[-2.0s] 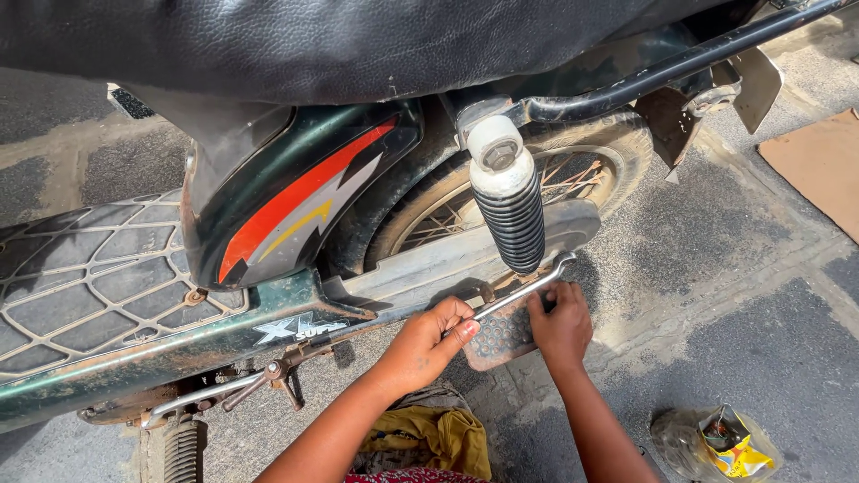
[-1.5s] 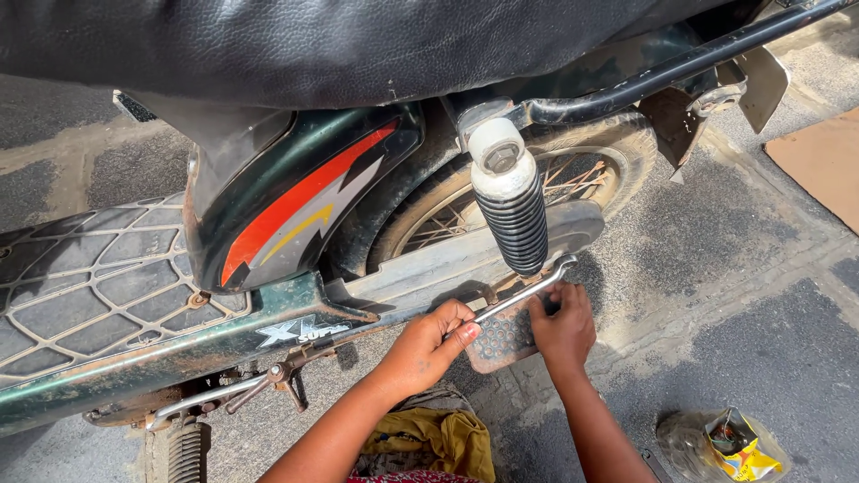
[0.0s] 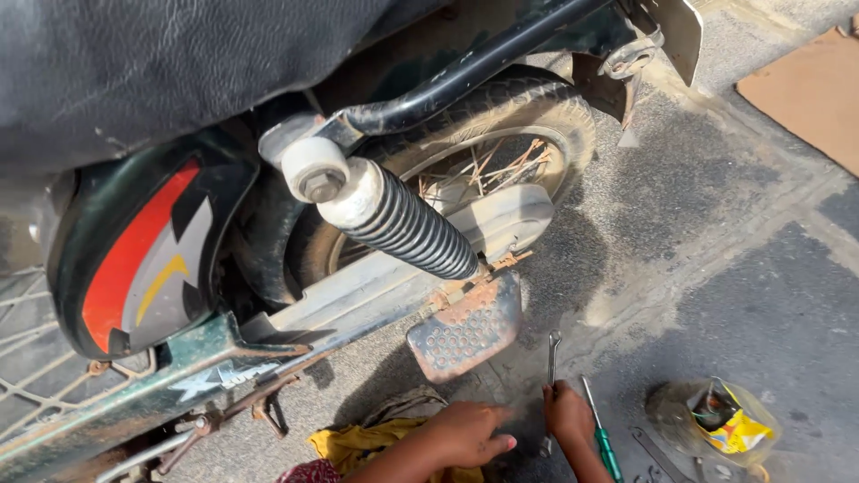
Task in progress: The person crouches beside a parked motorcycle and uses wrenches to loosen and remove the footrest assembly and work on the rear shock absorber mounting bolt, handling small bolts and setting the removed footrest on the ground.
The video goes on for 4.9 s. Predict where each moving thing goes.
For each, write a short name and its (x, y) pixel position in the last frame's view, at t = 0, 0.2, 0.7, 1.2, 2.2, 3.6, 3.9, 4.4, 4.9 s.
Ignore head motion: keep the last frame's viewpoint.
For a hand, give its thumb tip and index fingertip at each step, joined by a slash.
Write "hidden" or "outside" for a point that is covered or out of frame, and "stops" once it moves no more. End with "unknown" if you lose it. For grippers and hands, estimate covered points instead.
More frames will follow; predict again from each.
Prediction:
rusty black footrest: (466, 330) (466, 330) (466, 330) (466, 330) (508, 372) (476, 394) (470, 389) stops
left hand: (511, 446)/(506, 414) (498, 438)/(497, 408) (491, 440)/(490, 408) (453, 429)/(435, 410) (464, 396)/(457, 368) (464, 395)/(431, 379) (482, 412)/(453, 387) (447, 412)/(441, 390) (437, 407)/(434, 368)
right hand: (545, 386)/(553, 391) (542, 391)/(551, 397) (559, 401)/(559, 393) (551, 359)/(551, 353) (552, 338)/(556, 315) (490, 399)/(499, 374) (489, 398)/(498, 373) unknown

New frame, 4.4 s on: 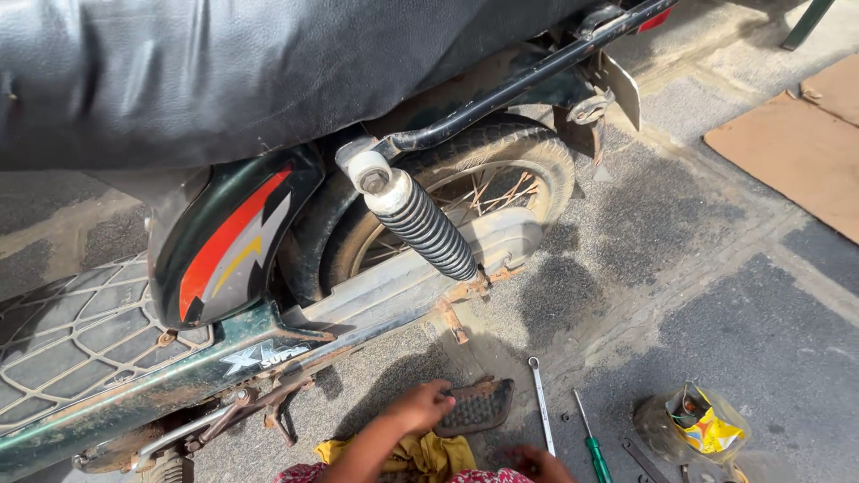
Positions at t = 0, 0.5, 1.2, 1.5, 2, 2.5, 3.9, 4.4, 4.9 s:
left hand: (456, 402)/(450, 386) (451, 372)/(449, 344) (429, 364)/(423, 330) (435, 346)/(422, 306) (456, 232)/(388, 192) (468, 217)/(443, 204) (460, 221)/(432, 201) (466, 221)/(437, 201) (440, 228)/(437, 217)

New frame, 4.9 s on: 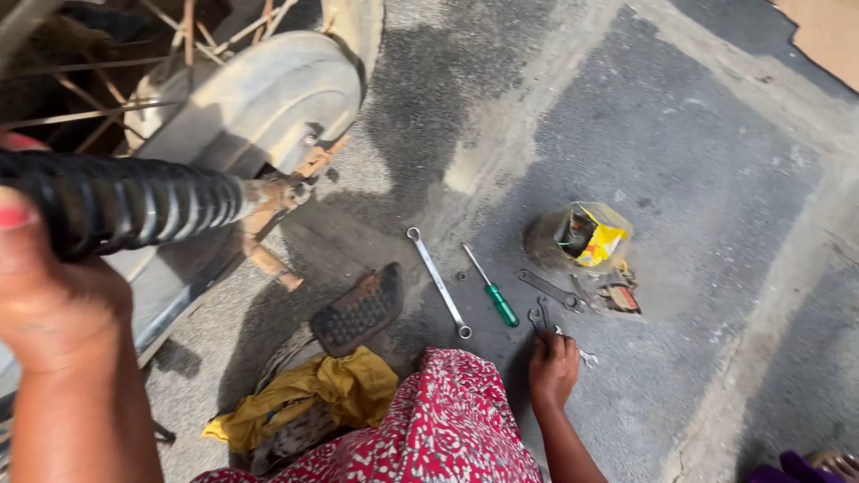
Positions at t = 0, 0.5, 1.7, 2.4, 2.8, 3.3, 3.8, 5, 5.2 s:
small dark spanner: (538, 330) (532, 340) (549, 310) (353, 131) (343, 134) (338, 132) (342, 124) (353, 101) (356, 98)
left hand: (12, 214)/(22, 174) (43, 206)/(74, 193) (58, 192)/outside (79, 204)/outside (94, 202)/outside (93, 197)/outside (89, 200)/outside (96, 206)/outside (94, 206)/outside
right hand: (540, 341)/(545, 333) (541, 346)/(550, 344) (532, 318)/(538, 312) (342, 130)/(334, 119) (329, 133)/(319, 123) (321, 112)/(327, 116) (312, 120)/(315, 98) (340, 62)/(326, 46) (344, 58)/(333, 43)

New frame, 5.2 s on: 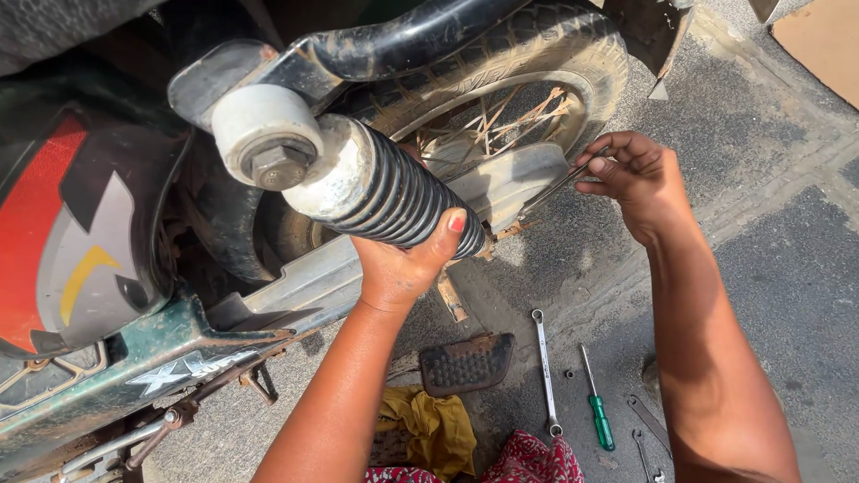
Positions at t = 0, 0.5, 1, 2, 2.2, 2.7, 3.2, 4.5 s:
small dark spanner: (560, 185) (539, 190) (546, 195) (556, 204) (555, 202) (557, 196) (527, 202) (556, 209)
right hand: (592, 162)/(590, 150) (552, 164)/(542, 153) (510, 228)/(495, 218) (592, 191)/(594, 184) (588, 188)/(588, 181) (583, 184)/(581, 176) (543, 189)/(539, 179) (583, 200)/(584, 192)

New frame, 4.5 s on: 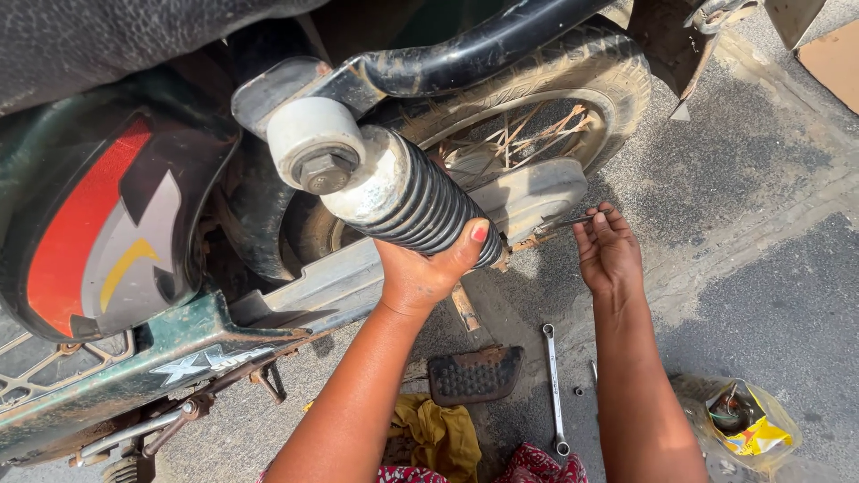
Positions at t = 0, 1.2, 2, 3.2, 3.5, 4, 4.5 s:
small dark spanner: (573, 221) (579, 226) (577, 207) (579, 213) (557, 209) (584, 219) (581, 221)
right hand: (601, 214)/(603, 206) (617, 216)/(622, 209) (612, 186)/(617, 175) (612, 199)/(616, 191) (587, 189)/(584, 178) (630, 208)/(637, 200) (619, 211)/(625, 202)

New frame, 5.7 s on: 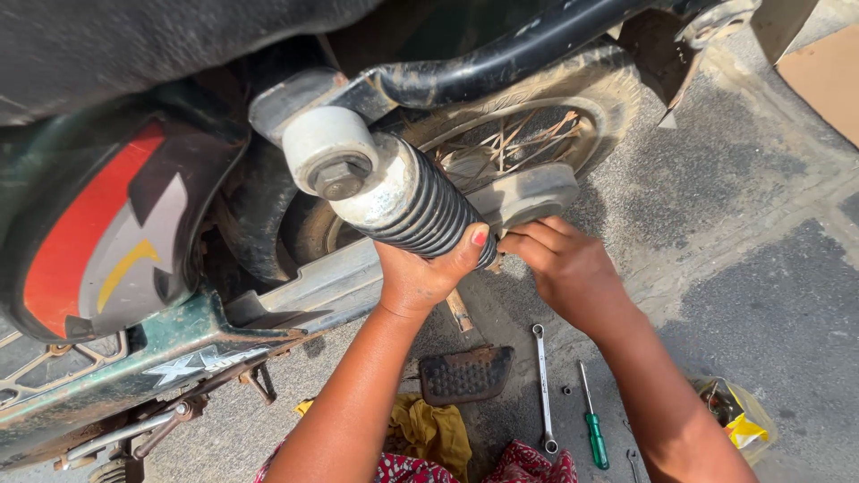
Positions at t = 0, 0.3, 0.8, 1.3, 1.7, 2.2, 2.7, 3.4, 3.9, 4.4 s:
small dark spanner: (574, 226) (574, 227) (567, 223) (580, 223) (592, 222) (578, 217) (577, 217) (575, 216) (573, 209) hidden
left hand: (482, 232)/(435, 182) (488, 229)/(441, 173) (483, 218)/(436, 175) (485, 220)/(451, 186) (479, 218)/(449, 187) (482, 215)/(446, 181) (479, 214)/(443, 182) (480, 216)/(448, 184) (483, 215)/(452, 185) (480, 220)/(444, 186)
right hand: (541, 238)/(519, 240) (627, 215)/(632, 205) (610, 210)/(615, 201) (541, 225)/(525, 219) (637, 212)/(642, 203) (618, 205)/(625, 197) (547, 234)/(524, 225) (615, 200)/(621, 192) (603, 194)/(609, 182) (531, 230)/(516, 217)

